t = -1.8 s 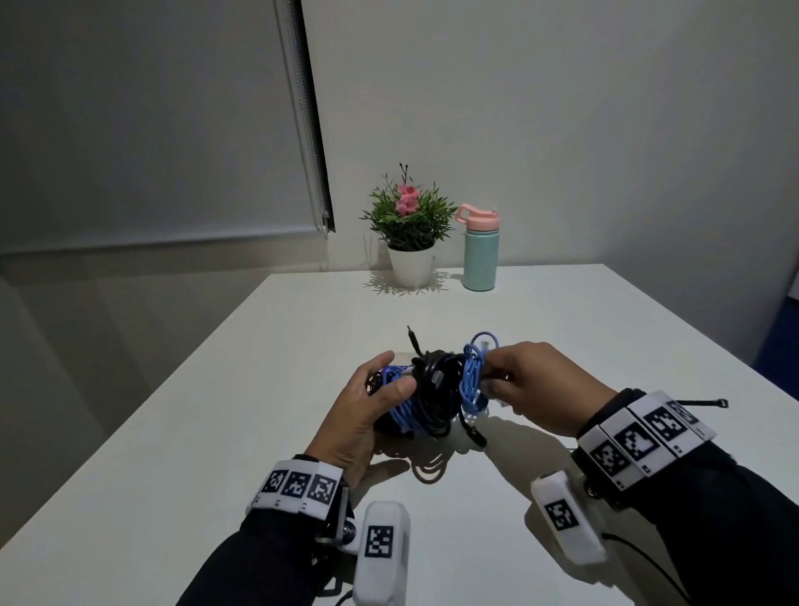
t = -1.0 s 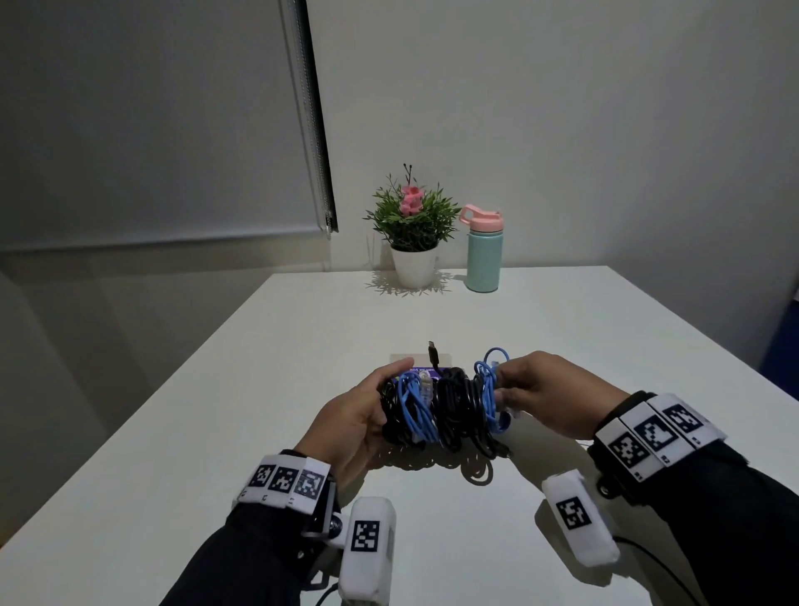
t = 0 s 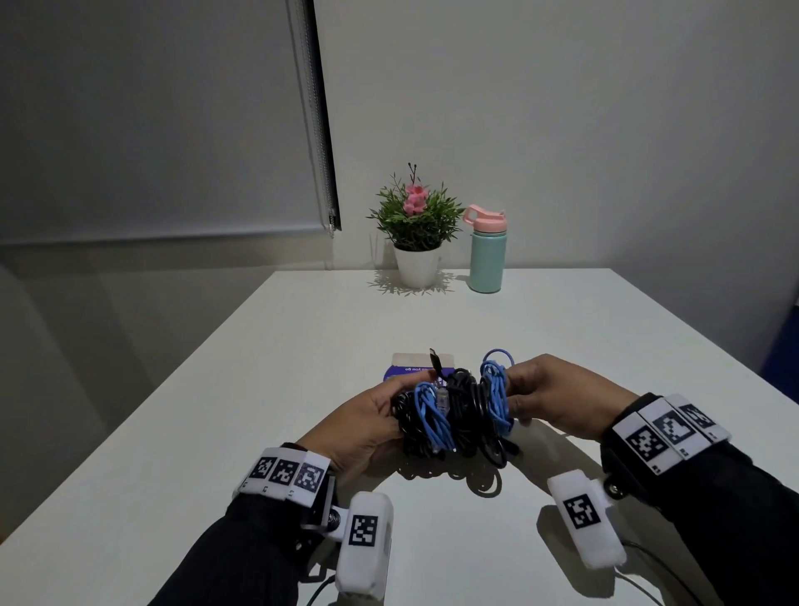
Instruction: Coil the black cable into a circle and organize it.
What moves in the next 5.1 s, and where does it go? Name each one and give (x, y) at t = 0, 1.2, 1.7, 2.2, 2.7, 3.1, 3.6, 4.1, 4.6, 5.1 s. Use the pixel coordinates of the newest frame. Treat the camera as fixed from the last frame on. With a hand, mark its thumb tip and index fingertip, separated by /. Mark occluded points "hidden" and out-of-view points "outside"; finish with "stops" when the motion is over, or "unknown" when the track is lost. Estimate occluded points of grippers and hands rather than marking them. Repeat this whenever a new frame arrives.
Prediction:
bundle of coiled black and blue cables: (454, 412) (455, 417) (459, 415) (459, 409) (451, 403) (450, 405) (444, 408) (443, 408) (436, 405) (433, 402)
left hand: (429, 433)/(443, 377) (415, 414)/(416, 391) (419, 434)/(434, 384) (410, 432)/(437, 374) (439, 405)/(429, 364) (424, 408)/(422, 368) (410, 399)/(416, 365) (374, 408)/(420, 377) (378, 415)/(393, 357) (368, 386)/(376, 353)
right hand: (493, 410)/(491, 417) (510, 415)/(511, 427) (513, 408)/(511, 421) (509, 417)/(490, 425) (497, 410)/(481, 419) (501, 408)/(505, 420) (500, 403)/(483, 410) (486, 407)/(478, 419) stops

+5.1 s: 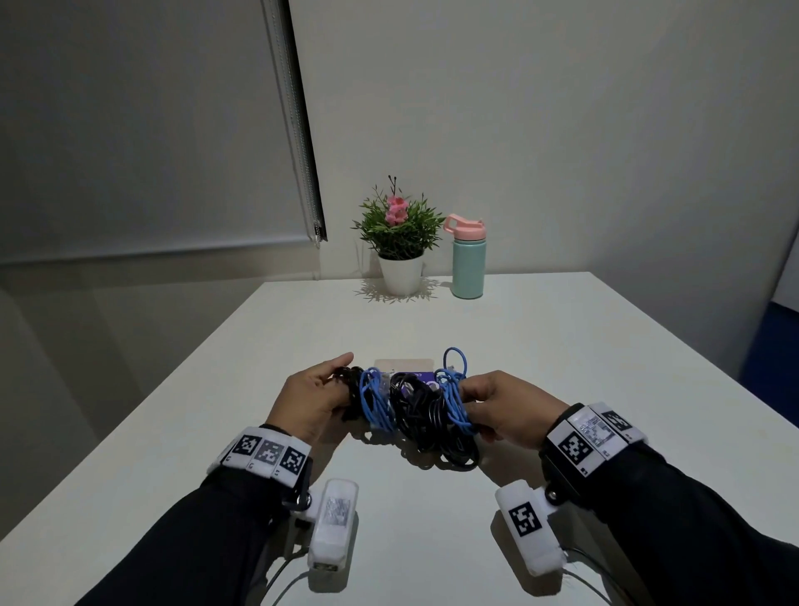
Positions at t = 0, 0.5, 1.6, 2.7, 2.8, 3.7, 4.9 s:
bundle of coiled black and blue cables: (409, 406) (407, 407) (427, 415) (428, 410) (429, 409) (425, 407) (419, 409)
left hand: (348, 393)/(355, 360) (347, 375)/(363, 371) (386, 405)/(403, 379) (414, 413)/(412, 367) (420, 414)/(414, 366) (372, 409)/(393, 362) (376, 387)/(380, 364)
right hand: (463, 411)/(449, 418) (458, 413)/(444, 417) (479, 404)/(475, 418) (467, 413)/(454, 423) (466, 414)/(451, 420) (475, 411)/(465, 421) (477, 411)/(469, 417)

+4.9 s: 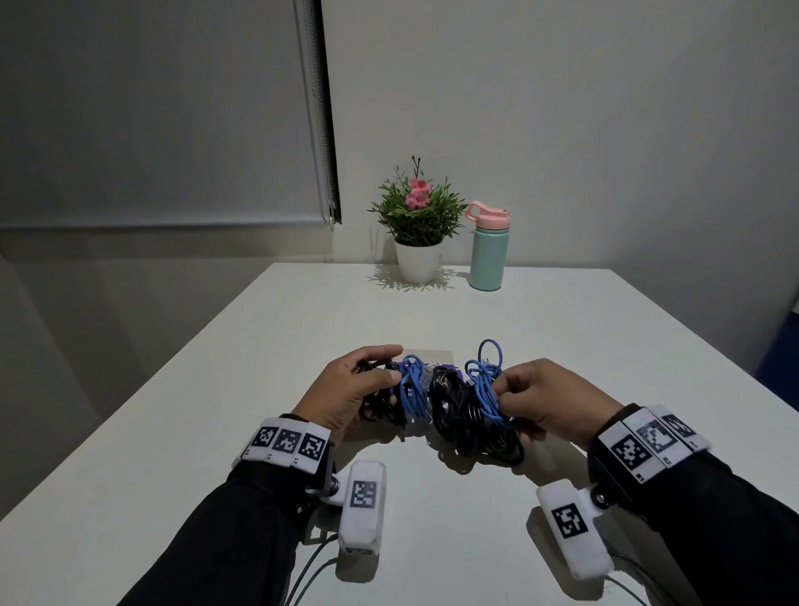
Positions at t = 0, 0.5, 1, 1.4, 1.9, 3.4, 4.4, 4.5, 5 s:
black zip tie: hidden hidden hidden hidden hidden (546, 390) (424, 342) (423, 351) (427, 345)
left hand: (398, 376)/(404, 353) (403, 379)/(405, 351) (401, 389)/(399, 369) (404, 392)/(406, 350) (377, 390)/(415, 368) (374, 380)/(376, 359) (410, 362)/(411, 350) (403, 360)/(413, 358) (414, 337)/(407, 324)
right hand: (506, 408)/(496, 414) (510, 404)/(504, 412) (510, 404)/(503, 413) (497, 409)/(493, 416) (506, 406)/(498, 412) (573, 376)/(569, 383) (424, 361)/(411, 359) (425, 363)/(408, 356) (431, 349)/(429, 340)

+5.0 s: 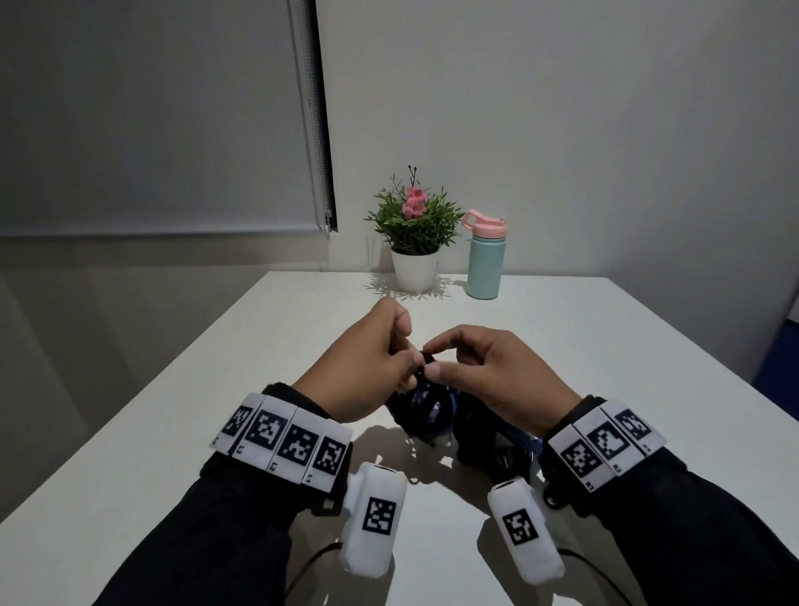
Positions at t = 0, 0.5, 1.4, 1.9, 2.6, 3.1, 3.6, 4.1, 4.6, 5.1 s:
black zip tie: (424, 359) (419, 361) (416, 324) (448, 349) (451, 354) stops
left hand: (411, 350)/(405, 337) (400, 339)/(388, 326) (409, 338)/(425, 334) (434, 358)/(453, 369) (435, 361)/(451, 371) (435, 357)/(447, 372) (434, 361)/(449, 372) stops
right hand: (429, 362)/(427, 353) (424, 377)/(420, 373) (484, 331)/(468, 310) (474, 345)/(458, 333) (470, 346)/(455, 340) (464, 349)/(453, 343) stops

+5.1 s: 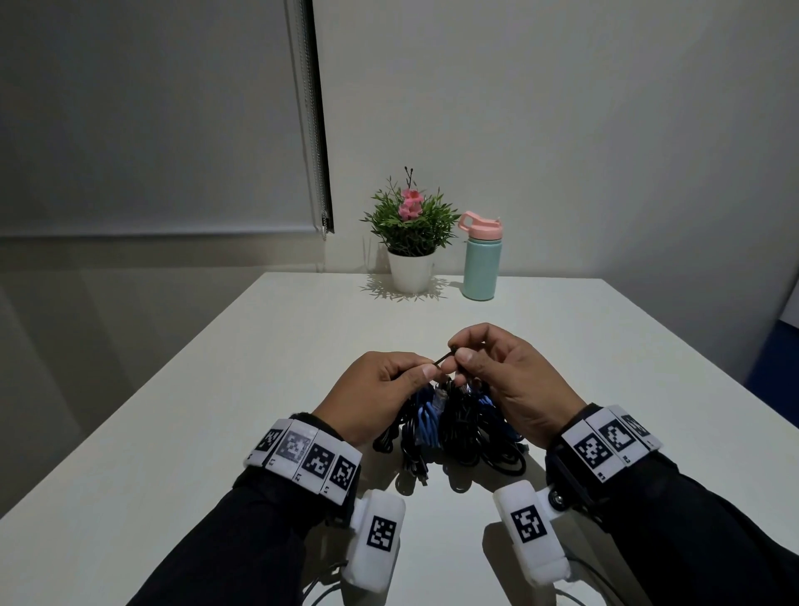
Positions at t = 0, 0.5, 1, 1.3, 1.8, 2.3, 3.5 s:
black zip tie: (443, 357) (443, 358) (443, 356) (442, 357) (443, 372) (447, 374) (435, 349)
left hand: (431, 367)/(449, 374) (430, 367)/(448, 373) (430, 367)/(446, 375) (429, 367)/(447, 373) (436, 359)/(446, 364) (438, 364)/(439, 359) (429, 372)/(431, 382)
right hand: (456, 352)/(453, 347) (456, 353)/(449, 349) (459, 352)/(453, 347) (456, 354)/(450, 349) (438, 362)/(441, 361) (445, 353)/(446, 355) (447, 382)/(445, 378)

